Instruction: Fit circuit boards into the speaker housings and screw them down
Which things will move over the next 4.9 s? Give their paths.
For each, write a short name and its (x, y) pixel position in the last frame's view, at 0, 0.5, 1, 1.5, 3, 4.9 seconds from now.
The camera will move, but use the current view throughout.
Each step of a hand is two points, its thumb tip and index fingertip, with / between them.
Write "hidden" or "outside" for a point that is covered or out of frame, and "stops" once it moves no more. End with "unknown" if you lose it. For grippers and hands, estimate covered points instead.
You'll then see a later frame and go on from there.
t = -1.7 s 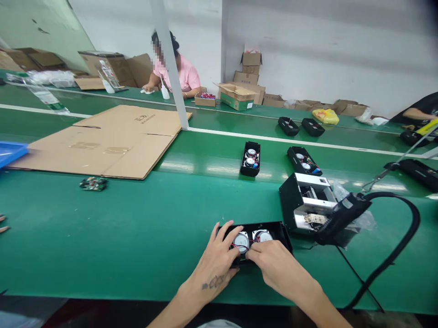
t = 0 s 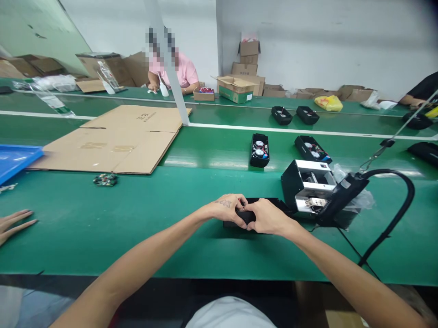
black speaker housing with two drivers: (255, 215) (256, 216) (260, 218) (257, 226) (259, 214) (254, 216)
black electric screwdriver: (341, 198) (341, 198) (341, 198) (341, 199) (405, 198) hidden
left hand: (247, 229)/(238, 221) (249, 232)/(238, 226) (246, 239)/(245, 230) (243, 243)/(240, 238) (248, 232)/(245, 227) (249, 229)/(254, 222)
right hand: (249, 228)/(243, 217) (251, 228)/(245, 221) (251, 235)/(243, 225) (323, 197)/(335, 197) (362, 184)/(378, 184) unknown

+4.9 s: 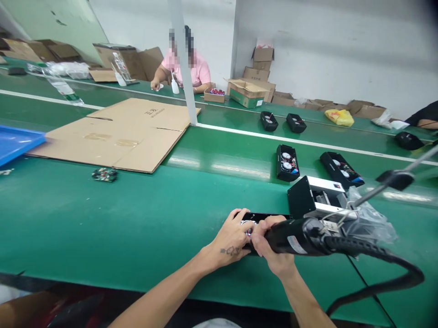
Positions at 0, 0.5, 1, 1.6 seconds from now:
black electric screwdriver: hidden (437, 246) (407, 245) (358, 242)
left hand: (252, 247)/(258, 239) (247, 248)/(246, 241) (265, 253)/(263, 241) (264, 250)/(262, 243)

